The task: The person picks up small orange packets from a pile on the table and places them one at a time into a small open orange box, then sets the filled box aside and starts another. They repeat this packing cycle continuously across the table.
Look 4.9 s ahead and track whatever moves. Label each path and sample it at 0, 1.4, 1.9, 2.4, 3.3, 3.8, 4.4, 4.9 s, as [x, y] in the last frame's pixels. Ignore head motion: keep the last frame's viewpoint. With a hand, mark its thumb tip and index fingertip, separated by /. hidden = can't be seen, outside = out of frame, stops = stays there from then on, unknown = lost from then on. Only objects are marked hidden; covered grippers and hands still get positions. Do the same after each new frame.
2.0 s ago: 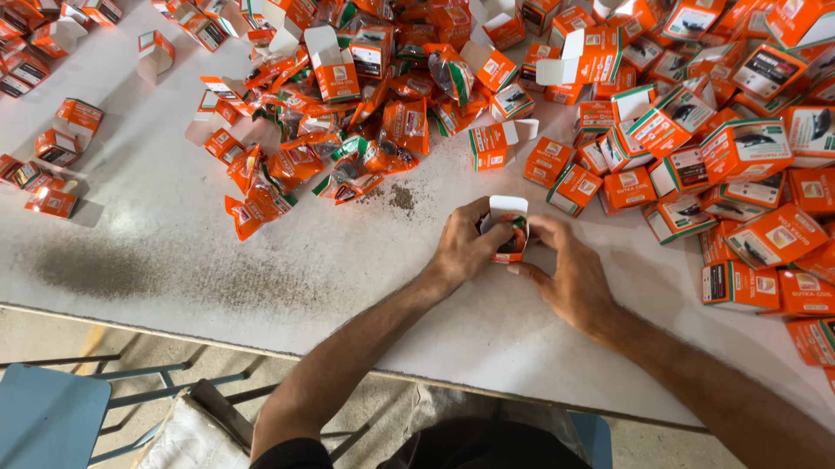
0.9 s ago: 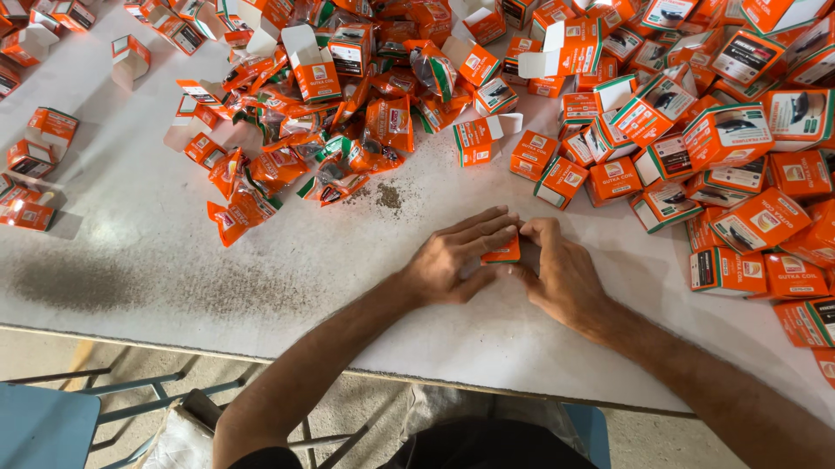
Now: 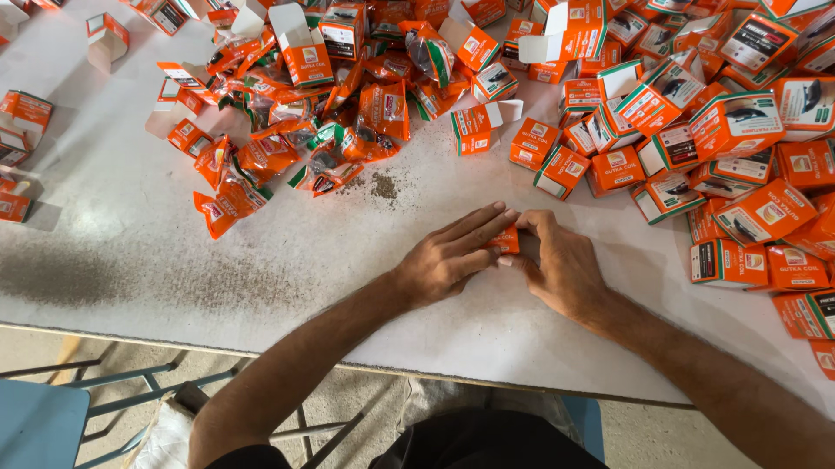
small orange carton: [475, 128] [512, 218] [501, 222] [500, 221] [489, 217] [497, 220] [494, 225] [500, 232]
orange plastic packet: [384, 108] [384, 108] [407, 111] [503, 235] [488, 224] [497, 224] hidden hidden
left hand: [497, 263]/[487, 253] [446, 190]/[450, 144] [413, 134]/[410, 103] [494, 238]/[508, 215] [489, 216]/[488, 204] [495, 213]/[495, 202] [495, 245]/[494, 227] [499, 263]/[491, 244]
right hand: [504, 257]/[523, 223] [509, 241]/[522, 198] [507, 251]/[517, 205] [505, 256]/[508, 213] [514, 251]/[503, 211] [505, 248]/[509, 226] [502, 248]/[518, 213] [509, 253]/[506, 226]

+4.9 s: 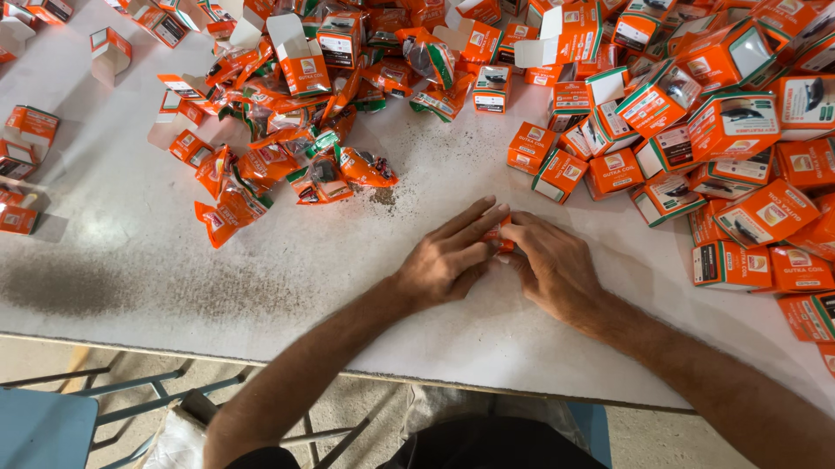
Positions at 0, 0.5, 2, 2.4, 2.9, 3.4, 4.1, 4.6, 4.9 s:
small orange carton: [500, 236] [686, 40] hidden hidden hidden hidden hidden hidden hidden
small orange carton: [479, 42] [479, 42] [501, 229] [502, 227] [499, 226] [494, 229] [500, 237] [494, 234] [657, 59]
orange plastic packet: [442, 98] hidden [437, 205] [504, 238] [496, 229] [490, 235] hidden hidden hidden
left hand: [500, 268]/[491, 249] [475, 117]/[475, 88] [443, 231]/[436, 197] [493, 259]/[491, 230] [501, 231]/[488, 207] [475, 238]/[491, 221] [497, 261]/[499, 236] [494, 273]/[496, 247] [469, 246]/[467, 224]
right hand: [510, 257]/[506, 230] [601, 139]/[648, 88] [501, 264]/[511, 214] [505, 264]/[510, 209] [499, 262]/[511, 207] [513, 261]/[501, 219] [504, 260]/[525, 222] [504, 261]/[504, 236] [631, 133]/[668, 73]

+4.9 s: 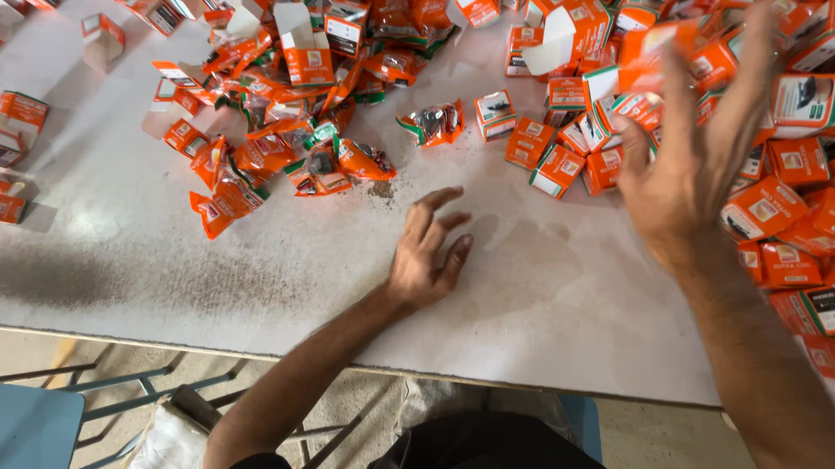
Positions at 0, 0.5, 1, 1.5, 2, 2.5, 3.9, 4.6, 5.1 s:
small orange carton: [476, 9] [476, 9] [478, 4] [492, 213] [501, 227] [501, 216] [500, 236] [510, 239] hidden
orange plastic packet: [432, 124] [453, 117] [430, 9] [450, 248] [443, 251] [513, 237] hidden hidden hidden
left hand: [466, 241]/[464, 219] [468, 136]/[465, 109] [486, 33]/outside [458, 256]/[462, 228] [428, 258]/[446, 238] [508, 263]/[506, 224] [495, 255]/[503, 221] [491, 260]/[497, 251] [517, 72]/[511, 33]
right hand: [628, 130]/[665, 71] [483, 262]/[467, 229] [476, 270]/[465, 232] [475, 252]/[496, 184] [505, 258]/[508, 213] [504, 263]/[508, 215] [504, 258]/[519, 233] [515, 263]/[510, 244] [543, 196]/[528, 188]

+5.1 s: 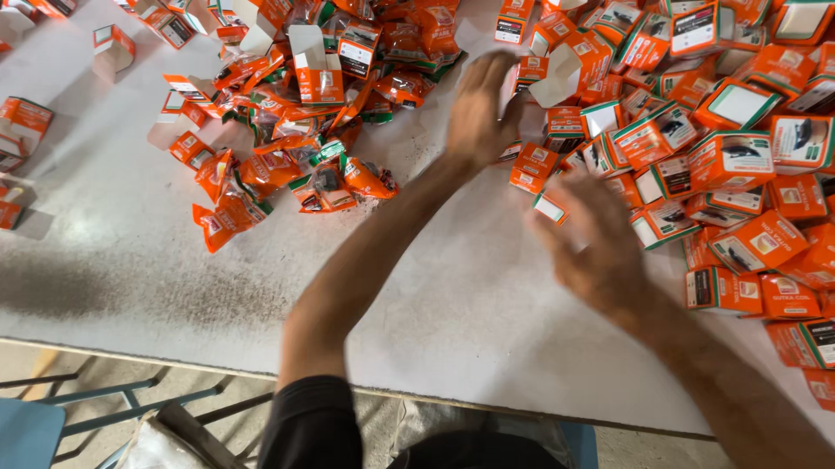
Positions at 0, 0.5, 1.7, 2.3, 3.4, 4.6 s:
small orange carton: [575, 66] [526, 218] [500, 240] [496, 243] [499, 256] hidden
small orange carton: hidden hidden [555, 39] [555, 39] [555, 39] [487, 144]
orange plastic packet: [369, 179] [369, 179] [502, 256] [498, 247] hidden hidden
left hand: [520, 98]/[516, 61] [507, 209]/[530, 188] [480, 267]/[506, 239] [491, 242]/[487, 221] [495, 277]/[501, 252] [466, 148]/[471, 149]
right hand: [546, 220]/[531, 212] [512, 254]/[547, 195] [499, 280]/[511, 237] [493, 279]/[522, 223] [499, 279]/[525, 250] [513, 262]/[515, 206]

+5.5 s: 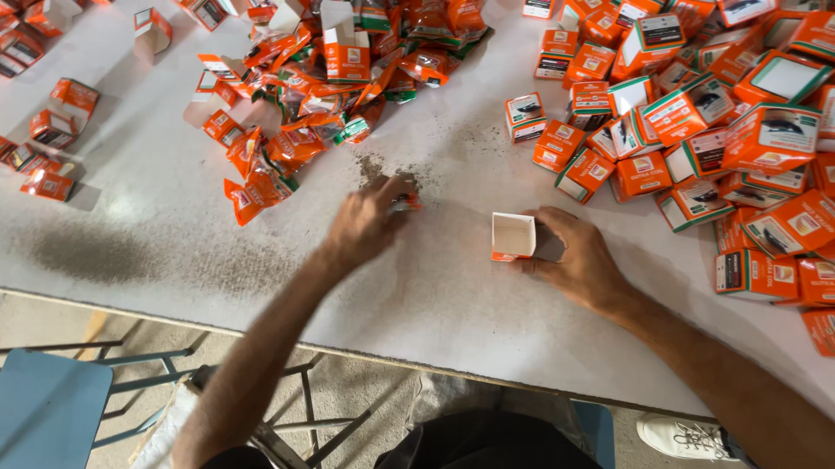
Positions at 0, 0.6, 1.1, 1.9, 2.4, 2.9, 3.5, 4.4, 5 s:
small orange carton: [513, 238] [513, 226] [508, 231] [514, 235] [512, 243] [681, 62] hidden hidden hidden
small orange carton: [346, 55] [346, 55] [346, 55] [346, 55] [346, 55] [346, 55] [512, 165] [514, 224] [515, 232]
orange plastic packet: [402, 199] [518, 234] [507, 236] hidden hidden hidden hidden hidden hidden
orange plastic packet: hidden hidden hidden hidden hidden hidden hidden [408, 155] [397, 188]
left hand: [410, 213]/[411, 189] [526, 255]/[521, 214] [516, 237]/[494, 200] [502, 240]/[511, 214] [508, 266]/[514, 250] [477, 245]/[482, 227] [506, 210]/[489, 165] [429, 204]/[428, 158] [398, 216]/[393, 191]
right hand: [511, 268]/[519, 219] [514, 266]/[526, 217] [509, 266]/[530, 208] [516, 261]/[524, 231] [520, 262]/[527, 231] [637, 149]/[667, 103] [516, 244]/[539, 176] [512, 255]/[524, 205] [514, 264]/[522, 217]

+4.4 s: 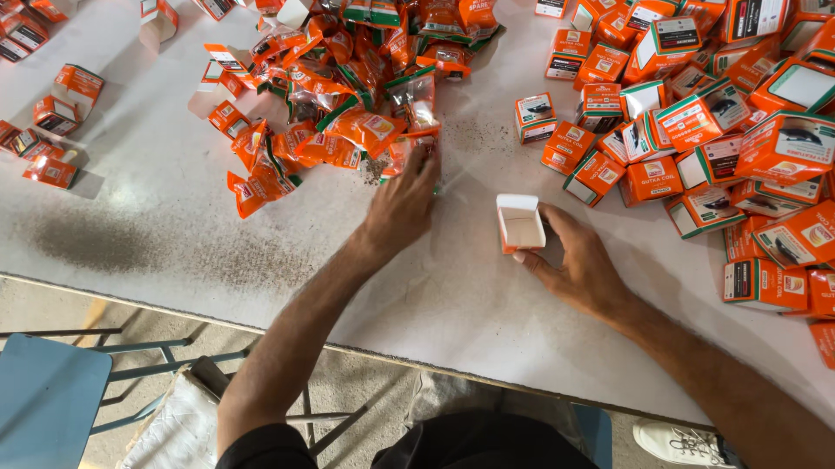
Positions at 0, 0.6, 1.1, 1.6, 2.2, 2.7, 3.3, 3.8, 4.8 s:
small orange carton: [521, 225] [520, 234] [516, 229] [516, 224] [510, 223] [507, 226] [514, 233] [695, 66] hidden
small orange carton: [295, 13] [295, 13] [295, 13] [295, 13] [295, 13] [295, 13] [295, 13] [295, 13] [522, 223]
orange plastic packet: [414, 152] [401, 185] [429, 215] [514, 233] [510, 226] hidden hidden hidden hidden
left hand: [433, 202]/[434, 155] [401, 213]/[398, 188] [437, 237]/[435, 214] [519, 257]/[523, 227] [511, 217]/[501, 212] [501, 223]/[505, 219] [503, 260]/[516, 243] [338, 60]/[317, 26] [440, 140]/[440, 103]
right hand: [516, 256]/[529, 206] [517, 266]/[527, 218] [509, 270]/[529, 225] [512, 266]/[523, 217] [518, 260]/[534, 207] [519, 257]/[514, 222] [522, 257]/[522, 237] [620, 166]/[652, 121] [513, 251]/[526, 203]

